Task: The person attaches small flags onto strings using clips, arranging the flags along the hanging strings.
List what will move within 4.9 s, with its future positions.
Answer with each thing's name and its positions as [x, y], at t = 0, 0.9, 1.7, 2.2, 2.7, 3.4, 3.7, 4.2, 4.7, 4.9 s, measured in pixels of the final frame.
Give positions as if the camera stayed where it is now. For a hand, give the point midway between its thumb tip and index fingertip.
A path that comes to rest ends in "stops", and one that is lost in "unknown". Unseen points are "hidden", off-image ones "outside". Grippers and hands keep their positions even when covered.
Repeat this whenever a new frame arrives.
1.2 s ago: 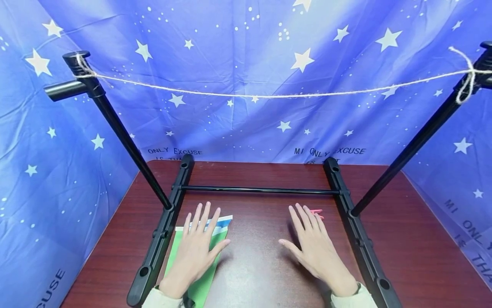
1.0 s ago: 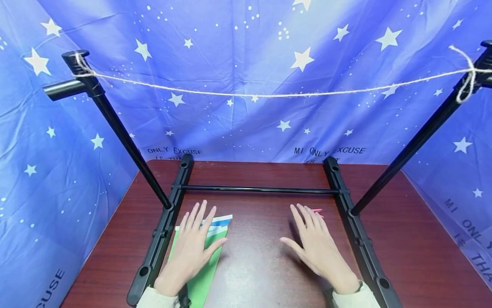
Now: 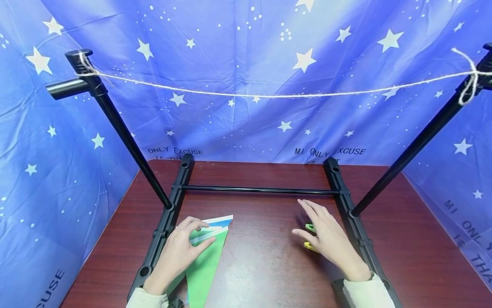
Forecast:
green triangular flag: [204, 263] [204, 263] [204, 263] [205, 260] [205, 259] [207, 260] [209, 259] [209, 257] [205, 255] [203, 252]
red clothespin: [317, 213] [317, 213] [317, 213] [315, 213] [315, 212] [315, 210] [314, 207] [311, 204] [311, 201] [310, 198]
right hand: [300, 216] [317, 213] [321, 216] [323, 217] [324, 219] [323, 216] [323, 211] [320, 205] [318, 199] [316, 197]

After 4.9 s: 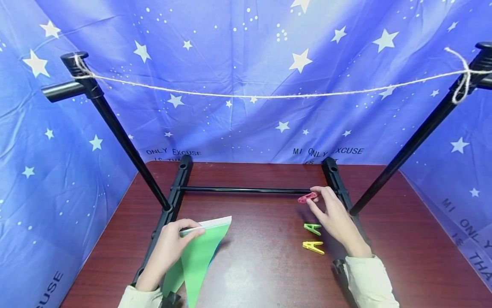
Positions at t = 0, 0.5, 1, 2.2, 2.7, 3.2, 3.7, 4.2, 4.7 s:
green triangular flag: [200, 252] [198, 247] [196, 243] [193, 231] [191, 222] [188, 211] [188, 202] [187, 193] [187, 184]
red clothespin: [307, 198] [300, 193] [289, 187] [267, 175] [257, 169] [249, 164] [242, 157] [237, 150] [232, 145]
left hand: [206, 231] [205, 226] [203, 220] [201, 207] [197, 198] [193, 188] [192, 180] [189, 172] [188, 163]
right hand: [314, 197] [304, 196] [293, 190] [274, 175] [264, 168] [256, 164] [248, 156] [243, 149] [239, 144]

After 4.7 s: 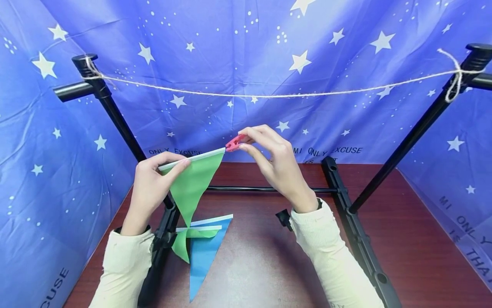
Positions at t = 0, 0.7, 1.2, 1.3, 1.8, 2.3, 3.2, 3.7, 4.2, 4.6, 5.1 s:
green triangular flag: [191, 181] [190, 171] [188, 167] [188, 166] [189, 156] [187, 149] [181, 135] [172, 131] [173, 128] stops
red clothespin: [234, 143] [235, 137] [229, 127] [228, 125] [223, 120] [209, 114] [189, 92] [185, 84] [186, 87] [186, 93] [184, 96]
left hand: [191, 161] [188, 155] [186, 150] [185, 148] [186, 139] [185, 128] [175, 113] [169, 110] [169, 105] [169, 103] [167, 100]
right hand: [242, 142] [242, 136] [235, 124] [234, 124] [228, 117] [213, 111] [193, 84] [190, 77] [187, 81] [185, 87] [184, 91]

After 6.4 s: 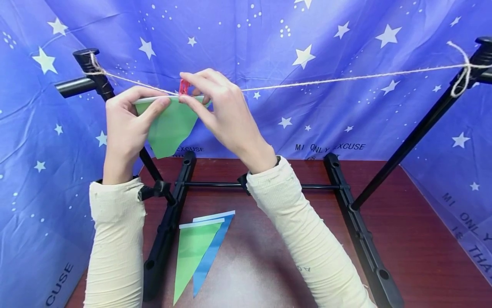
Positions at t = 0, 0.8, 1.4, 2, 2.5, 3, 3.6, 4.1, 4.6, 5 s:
left hand: [169, 94] [163, 95] [163, 105] [166, 119] [170, 134] [172, 149] [173, 159] [176, 166] [182, 175] [184, 180]
right hand: [182, 86] [183, 83] [188, 93] [200, 109] [213, 119] [226, 126] [239, 139] [248, 150] [259, 160] [265, 169]

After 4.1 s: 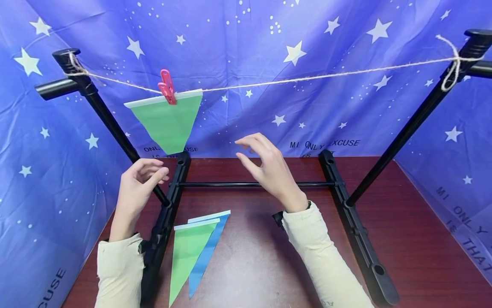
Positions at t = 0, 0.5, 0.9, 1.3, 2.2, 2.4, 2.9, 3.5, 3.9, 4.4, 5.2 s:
left hand: [167, 167] [174, 177] [176, 181] [180, 188] [191, 198] [192, 202] [194, 209] [197, 218] [197, 220] [198, 222] [204, 224]
right hand: [239, 150] [251, 160] [258, 168] [263, 173] [278, 182] [281, 185] [289, 191] [297, 202] [304, 206] [309, 211] [315, 214]

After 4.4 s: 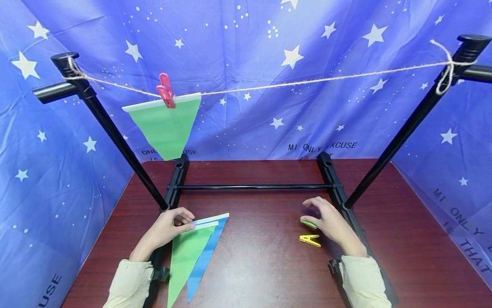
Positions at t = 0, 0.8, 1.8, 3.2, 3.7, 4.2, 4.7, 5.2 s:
green triangular flag: [187, 252] [187, 252] [188, 252] [189, 251] [191, 252] [190, 250] [190, 247] [190, 242]
green clothespin: [309, 224] [309, 224] [309, 222] [308, 219] [306, 214] [305, 213] [302, 207] [300, 202]
right hand: [307, 213] [313, 216] [315, 224] [316, 221] [314, 215] [311, 213] [309, 208] [306, 204]

